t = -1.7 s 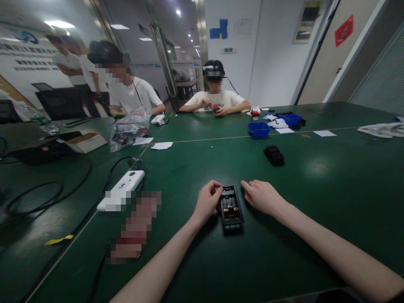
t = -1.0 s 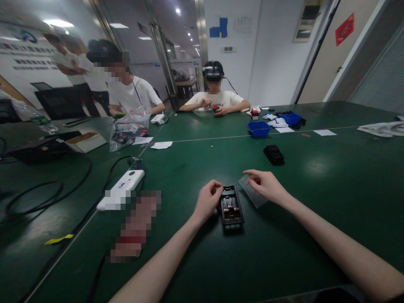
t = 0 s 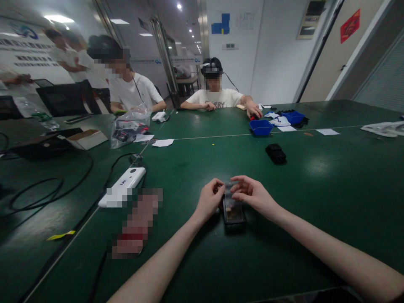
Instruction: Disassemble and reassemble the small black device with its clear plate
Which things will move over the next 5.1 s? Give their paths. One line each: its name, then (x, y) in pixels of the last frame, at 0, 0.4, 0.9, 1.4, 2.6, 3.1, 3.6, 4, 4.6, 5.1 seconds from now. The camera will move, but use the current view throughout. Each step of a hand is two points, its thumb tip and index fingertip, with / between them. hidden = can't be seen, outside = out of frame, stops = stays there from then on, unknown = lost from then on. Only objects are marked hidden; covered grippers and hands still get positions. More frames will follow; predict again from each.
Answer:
small black device: (234, 210) (234, 209) (234, 209) (235, 207) hidden hidden (308, 177) stops
small black device: (276, 153) (276, 153) (276, 153) (276, 153) (276, 153) (276, 153) (272, 150) (273, 153) (228, 182) (228, 197)
left hand: (227, 186)/(225, 191) (227, 187)/(226, 190) (225, 184)/(225, 189) (229, 187)/(223, 188) (227, 183)/(224, 187) (228, 183)/(225, 188) (227, 184)/(226, 188) (227, 184)/(226, 188) (220, 179)/(222, 174) (220, 181)/(221, 180)
right hand: (233, 197)/(231, 183) (235, 196)/(229, 183) (235, 197)/(228, 186) (232, 192)/(228, 185) (295, 177)/(288, 164) (288, 175)/(287, 165) (274, 157)/(282, 148) (275, 157)/(282, 157) (237, 188)/(231, 185) (233, 195)/(227, 195)

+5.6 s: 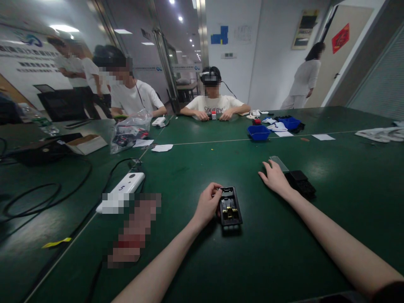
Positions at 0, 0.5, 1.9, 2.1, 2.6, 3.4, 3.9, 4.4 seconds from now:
small black device: (230, 210) (231, 210) (231, 210) (231, 212) (231, 212) (231, 211) (231, 210) (230, 194)
clear plastic plate: (278, 162) (268, 165) (245, 184) (235, 192) (229, 202) (230, 206) (230, 204) (230, 192)
left hand: (224, 191)/(223, 191) (223, 191)/(224, 192) (223, 191)/(224, 192) (224, 191)/(224, 192) (225, 190)/(224, 192) (223, 190)/(224, 192) (224, 188)/(221, 189) (221, 185)/(218, 182)
right hand: (260, 171)/(262, 163) (258, 173)/(260, 168) (244, 181)/(243, 165) (235, 191)/(234, 175) (229, 202)/(228, 185) (232, 201)/(227, 188) (229, 198)/(224, 190) (232, 194)/(229, 175)

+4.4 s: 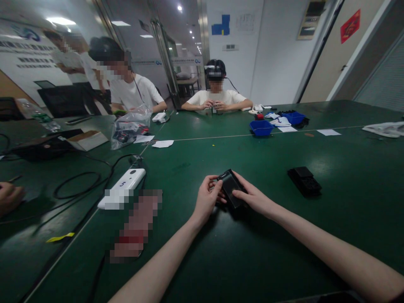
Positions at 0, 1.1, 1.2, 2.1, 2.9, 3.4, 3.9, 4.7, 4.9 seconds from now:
small black device: (304, 181) (304, 181) (304, 181) hidden (235, 204) (233, 207) stops
small black device: (232, 190) (274, 153) (274, 153) (277, 156) stops
clear plastic plate: hidden hidden hidden hidden (302, 181) (302, 181) (285, 186) (255, 195) (250, 185)
left hand: (223, 181)/(219, 178) (222, 181)/(223, 184) (222, 181)/(223, 184) (223, 183)/(224, 184) (228, 188)/(229, 187) (228, 186)/(225, 188) stops
right hand: (233, 191)/(230, 171) (272, 161)/(271, 159) (271, 162)/(271, 160) (280, 158)/(285, 156) (237, 184)/(233, 188) (245, 183)/(244, 186) (283, 170)/(288, 179) (251, 179)/(243, 177) (247, 176)/(243, 169)

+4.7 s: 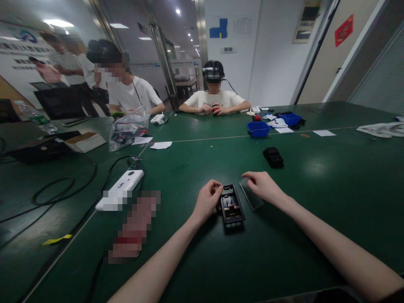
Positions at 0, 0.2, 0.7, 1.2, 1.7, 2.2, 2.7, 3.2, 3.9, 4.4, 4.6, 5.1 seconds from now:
small black device: (232, 208) (231, 207) (231, 209) (231, 210) (231, 208) (231, 208) (227, 196) (277, 169) (292, 171) (297, 176) stops
small black device: (273, 157) (273, 157) (273, 157) (273, 157) (273, 157) (273, 157) (273, 157) (273, 157) (273, 157) (268, 153) (268, 153) (251, 160)
clear plastic plate: (251, 194) (246, 184) (231, 201) (232, 202) (232, 204) (232, 204) (229, 195) hidden hidden hidden hidden hidden
right hand: (248, 179)/(241, 178) (244, 176)/(240, 169) (229, 194)/(228, 182) (230, 195)/(226, 184) (231, 195)/(226, 186) (230, 194)/(226, 184) (229, 191)/(224, 176) (276, 179)/(270, 165) (287, 180)/(287, 173) (267, 158)/(278, 151) (268, 157)/(277, 156) (252, 162)/(257, 161)

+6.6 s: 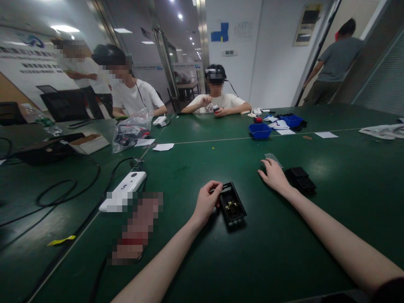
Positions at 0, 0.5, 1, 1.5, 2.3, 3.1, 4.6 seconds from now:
small black device: (232, 205) (232, 206) (234, 209) (234, 210) (234, 210) (234, 210) (228, 198)
clear plastic plate: (273, 159) (254, 167) (241, 177) (244, 181) (241, 186) (233, 202) (228, 195)
left hand: (225, 185)/(224, 189) (225, 186)/(224, 190) (226, 188)/(226, 192) (226, 188)/(227, 193) (227, 190)/(224, 190) (226, 188)/(222, 189) (221, 185)/(217, 184)
right hand: (259, 170)/(261, 162) (249, 178)/(247, 174) (238, 188)/(236, 178) (246, 182)/(240, 173) (239, 186)/(240, 171) (232, 203)/(227, 185) (230, 198)/(224, 177)

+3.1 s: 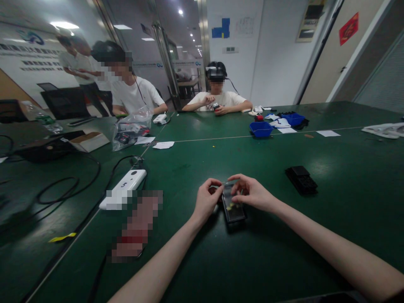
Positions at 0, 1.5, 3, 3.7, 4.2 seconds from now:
small black device: (301, 179) (301, 179) (301, 179) (287, 169) (278, 163)
small black device: (234, 209) (228, 197) (276, 154) (280, 158) (280, 158)
clear plastic plate: (233, 201) (228, 194) hidden hidden hidden
right hand: (232, 202)/(227, 183) (230, 197)/(224, 176) (276, 166)/(274, 163) (288, 171)/(295, 169) (277, 156)/(276, 158)

